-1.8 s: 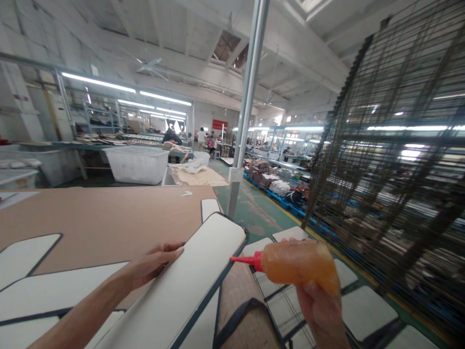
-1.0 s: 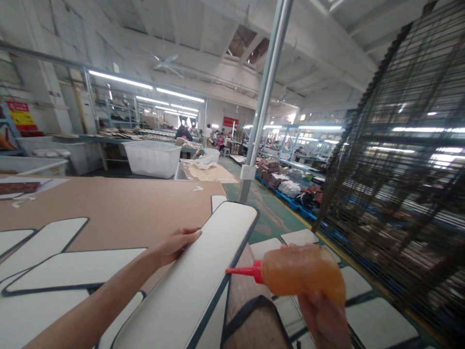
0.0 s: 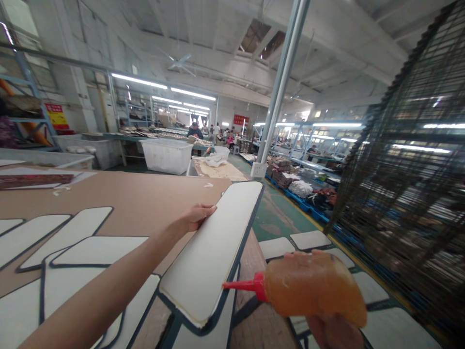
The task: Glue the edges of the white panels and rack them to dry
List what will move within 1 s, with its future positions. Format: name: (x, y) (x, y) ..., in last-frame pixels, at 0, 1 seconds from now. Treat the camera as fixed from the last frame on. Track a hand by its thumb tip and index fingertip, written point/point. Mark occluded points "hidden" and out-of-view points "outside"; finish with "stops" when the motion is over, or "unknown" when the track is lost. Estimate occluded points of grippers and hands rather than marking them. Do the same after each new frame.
amber glue bottle with red nozzle: (308, 286) (304, 233)
long white panel with dark trim: (214, 250) (225, 255)
left hand: (223, 210)/(223, 211) (230, 220)/(232, 219)
right hand: (319, 300)/(316, 259) (316, 241)/(327, 218)

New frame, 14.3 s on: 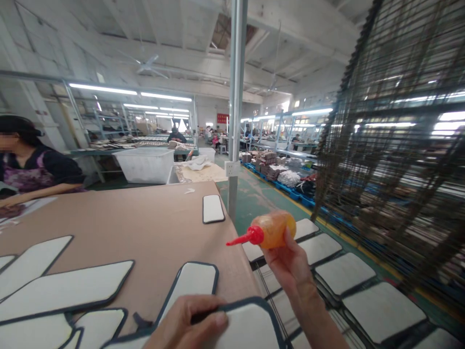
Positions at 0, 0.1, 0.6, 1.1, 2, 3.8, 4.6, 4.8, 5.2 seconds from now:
amber glue bottle with red nozzle: (272, 231) (272, 224) (253, 223) (249, 227) (249, 230) (260, 242) (256, 244) (253, 237) (248, 227)
long white panel with dark trim: (229, 334) (180, 330) outside (99, 341) (95, 338) (77, 348) (111, 320) (137, 298) (149, 290)
left hand: (222, 307)/(226, 314) (211, 295)/(213, 300) (170, 286)/(160, 305) (166, 287)/(157, 302) (150, 265)/(142, 283) (136, 253)/(133, 268) (138, 249)/(138, 260) (143, 246)/(151, 253) (144, 247)/(158, 251)
right hand: (283, 223)/(275, 217) (284, 220)/(274, 210) (264, 220)/(251, 198) (263, 226)/(249, 198) (262, 228)/(249, 205) (274, 245)/(264, 213) (267, 252)/(271, 214) (261, 245)/(267, 212) (257, 233)/(261, 203)

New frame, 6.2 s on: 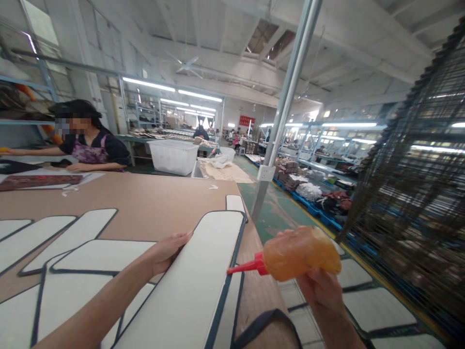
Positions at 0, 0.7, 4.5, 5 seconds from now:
amber glue bottle with red nozzle: (298, 254) (326, 287) (308, 293) (300, 310)
long white panel with dark trim: (192, 286) (198, 297) (254, 254) (252, 275)
left hand: (201, 237)/(203, 239) (216, 226)/(216, 231) (226, 267)/(238, 270) (252, 250)/(249, 235)
right hand: (313, 264)/(303, 230) (348, 302)/(328, 250) (328, 300)/(313, 284) (330, 321)/(306, 298)

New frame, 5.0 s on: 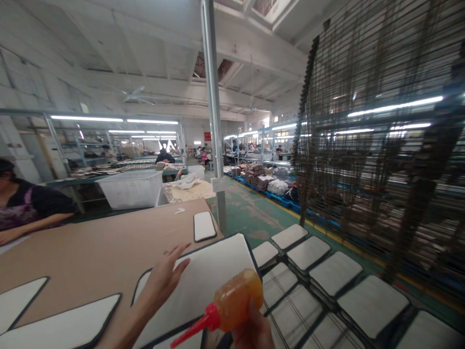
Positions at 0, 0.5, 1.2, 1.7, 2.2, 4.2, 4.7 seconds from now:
amber glue bottle with red nozzle: (234, 302) (257, 315) (277, 245) (283, 258) (285, 267) (277, 260) (271, 265)
long white panel with dark trim: (195, 289) (172, 297) (139, 340) (136, 341) (129, 339) (167, 313) (166, 320)
left hand: (191, 264)/(191, 251) (190, 254)/(193, 254) (177, 275)/(189, 277) (174, 272)/(183, 277) (171, 272)/(180, 276) (171, 274)/(180, 275) (172, 275)/(180, 282)
right hand: (255, 300)/(241, 289) (280, 307)/(262, 296) (290, 246)/(279, 225) (296, 262)/(282, 232) (299, 272)/(282, 236) (286, 272)/(293, 235) (279, 274)/(286, 234)

